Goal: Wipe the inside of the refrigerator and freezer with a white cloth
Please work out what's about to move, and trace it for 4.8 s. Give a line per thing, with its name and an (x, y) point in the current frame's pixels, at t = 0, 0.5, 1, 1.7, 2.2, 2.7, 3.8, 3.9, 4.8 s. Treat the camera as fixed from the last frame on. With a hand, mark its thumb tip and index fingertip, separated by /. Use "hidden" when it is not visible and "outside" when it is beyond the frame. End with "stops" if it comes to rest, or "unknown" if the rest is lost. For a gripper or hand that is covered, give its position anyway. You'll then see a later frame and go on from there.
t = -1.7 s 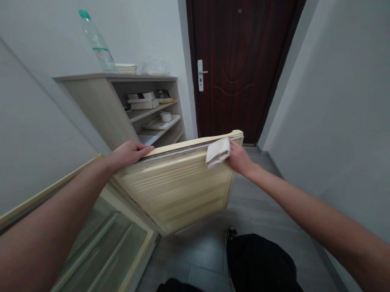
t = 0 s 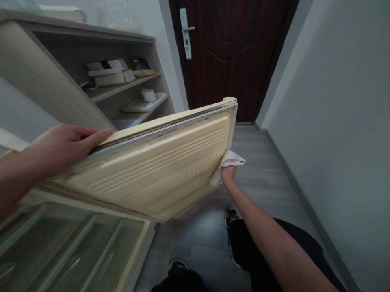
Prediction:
white cloth: (229, 164) (230, 158) (232, 151) hidden hidden (166, 247) (184, 147) (172, 149) (221, 183)
freezer door with cream lining: hidden hidden (162, 162) (171, 157) (157, 164) (163, 160) (155, 170) stops

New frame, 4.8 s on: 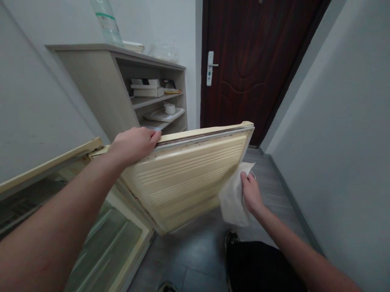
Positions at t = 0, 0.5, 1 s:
white cloth: (235, 196) (240, 165) (212, 172)
right hand: (241, 172)/(236, 174) (232, 167)/(229, 169) (202, 178)/(198, 172)

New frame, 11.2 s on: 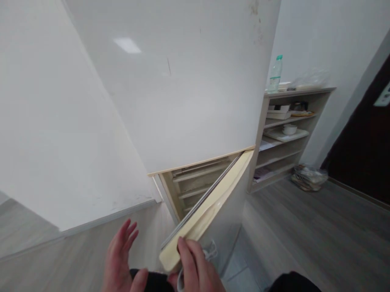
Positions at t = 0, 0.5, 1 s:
white cloth: hidden (184, 208) (171, 222)
left hand: (142, 259)/(124, 230) (166, 183)/(141, 163) (164, 178)/(145, 165)

